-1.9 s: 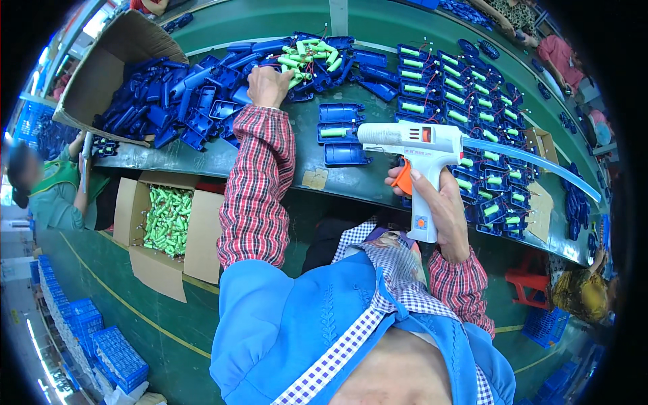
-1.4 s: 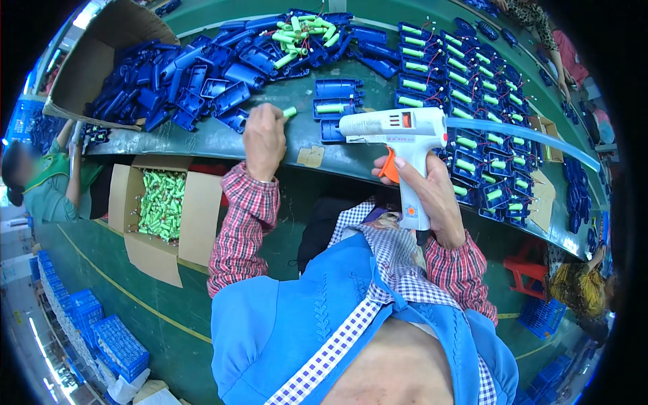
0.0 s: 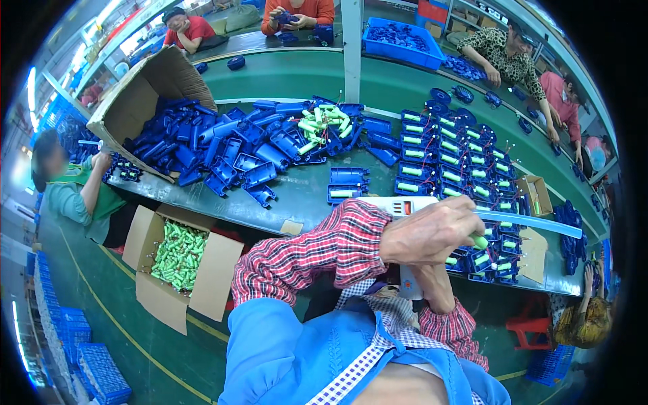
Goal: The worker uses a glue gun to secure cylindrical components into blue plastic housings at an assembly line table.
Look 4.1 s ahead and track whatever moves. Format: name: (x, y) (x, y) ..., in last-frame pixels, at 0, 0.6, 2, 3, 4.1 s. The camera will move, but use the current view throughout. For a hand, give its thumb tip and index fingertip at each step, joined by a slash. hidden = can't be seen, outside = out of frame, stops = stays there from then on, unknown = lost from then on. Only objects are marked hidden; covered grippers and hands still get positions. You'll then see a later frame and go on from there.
white hot glue gun: (407, 211) (404, 212) (413, 221) (414, 219) (444, 234)
green wired battery: (476, 240) (296, 205) (347, 205) (350, 210) (343, 210)
left hand: (466, 248)/(474, 234) (296, 206)/(292, 202) (344, 206)/(343, 198) (347, 212)/(346, 202) (330, 201)/(329, 195)
right hand: (402, 258)/(405, 234) (398, 234)/(392, 228) (407, 243)/(401, 240) (404, 243)/(402, 239) (435, 257)/(426, 237)

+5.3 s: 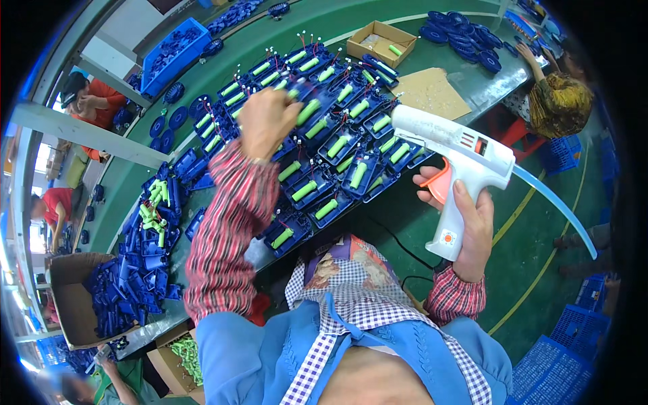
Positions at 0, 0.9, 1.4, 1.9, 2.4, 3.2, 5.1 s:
white hot glue gun: (466, 154) (461, 153) (459, 152) (394, 138) (402, 144) (415, 153) hidden
green wired battery: (308, 110) (342, 85) (338, 85) hidden hidden hidden hidden
blue plastic housing: (311, 113) (345, 87) (341, 87) hidden hidden hidden hidden
blue housing with green battery: (294, 94) (309, 84) (323, 76) hidden hidden hidden hidden
blue housing with green battery: (285, 237) hidden hidden hidden (314, 264) (287, 257) (309, 229)
left hand: (301, 108)/(290, 108) (330, 78)/(324, 75) (332, 132)/(321, 139) (226, 325)/(211, 321) (309, 280)/(297, 267) (280, 278)/(259, 254) (301, 250)/(275, 222)

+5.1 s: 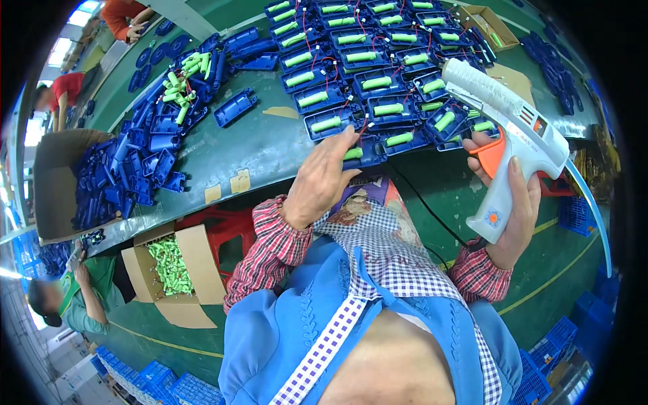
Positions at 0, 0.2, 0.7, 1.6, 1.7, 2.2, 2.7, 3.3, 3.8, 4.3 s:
white hot glue gun: hidden (520, 127) (515, 124) (511, 124) (508, 122) (511, 117) (513, 120) (515, 123) hidden hidden
left hand: (353, 170)/(346, 126) (353, 166)/(350, 130) (362, 160)/(352, 121) (374, 159)/(378, 151) (370, 160)/(374, 153) (360, 164)/(370, 151) (340, 168)/(335, 142) (359, 162)/(370, 153) (357, 162)/(367, 154) (355, 162)/(359, 149)

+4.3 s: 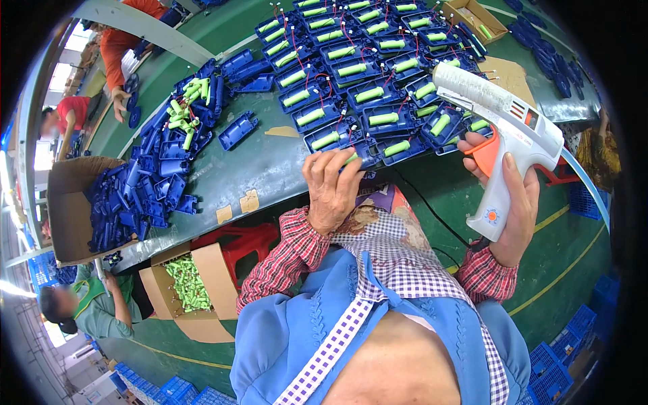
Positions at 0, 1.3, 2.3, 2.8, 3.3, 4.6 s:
white hot glue gun: hidden (481, 110) (474, 104) (473, 106) (461, 107) (275, 129)
blue plastic housing: (238, 131) (231, 130) (244, 144) (250, 138) (257, 132) (256, 148)
blue plastic housing: (255, 85) (255, 85) (258, 102) (258, 131) (271, 145) (265, 166)
left hand: (359, 176)/(361, 163) (265, 109)/(249, 94) (257, 122)/(255, 100) (251, 137)/(252, 130) (267, 146)/(257, 132) (265, 169)/(230, 154)

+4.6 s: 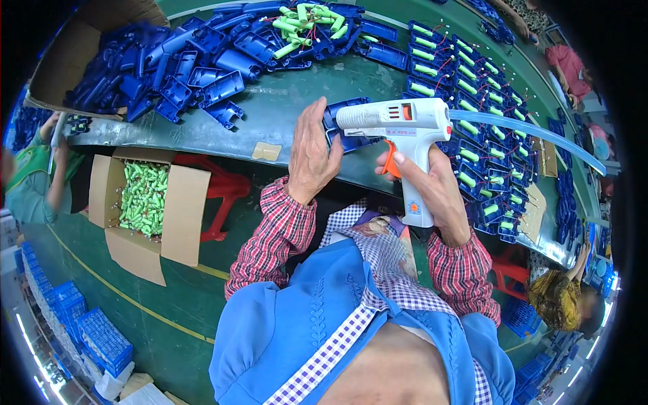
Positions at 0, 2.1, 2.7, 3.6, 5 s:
white hot glue gun: (407, 124) (407, 122) (425, 128) (441, 140) (435, 138)
green wired battery: hidden hidden hidden outside (273, 145)
left hand: (336, 136)/(323, 99) (318, 123)/(306, 98) (316, 120)/(304, 94) outside (272, 144)/(270, 134)
right hand: (399, 153)/(391, 146) (400, 153)/(392, 145) (416, 155)/(409, 153) (429, 166)/(419, 154) (425, 167)/(414, 149)

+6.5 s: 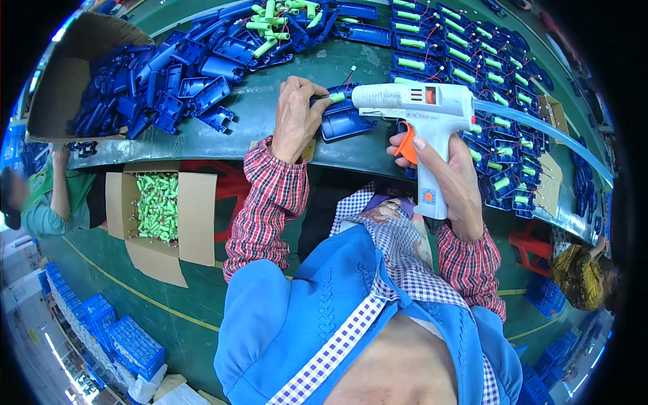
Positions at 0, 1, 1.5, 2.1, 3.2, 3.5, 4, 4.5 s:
white hot glue gun: (427, 107) (419, 105) (428, 113) (432, 115) (433, 128) (412, 130) (413, 131) (427, 132)
green wired battery: hidden hidden (268, 47) (265, 44) (268, 114) (263, 115) (263, 117) (323, 113)
left hand: (327, 103)/(323, 93) (327, 100)/(324, 91) (270, 53)/(258, 47) (259, 39)/(252, 34) (263, 113)/(254, 108) (268, 123)/(259, 114) (263, 122)/(256, 118) (316, 119)/(311, 110)
right hand: (420, 136)/(410, 125) (409, 136)/(403, 135) (422, 143)/(411, 129) (427, 147)/(413, 133) (426, 161)/(414, 147) (406, 163)/(396, 153) (406, 166)/(398, 161) (420, 163)/(413, 158)

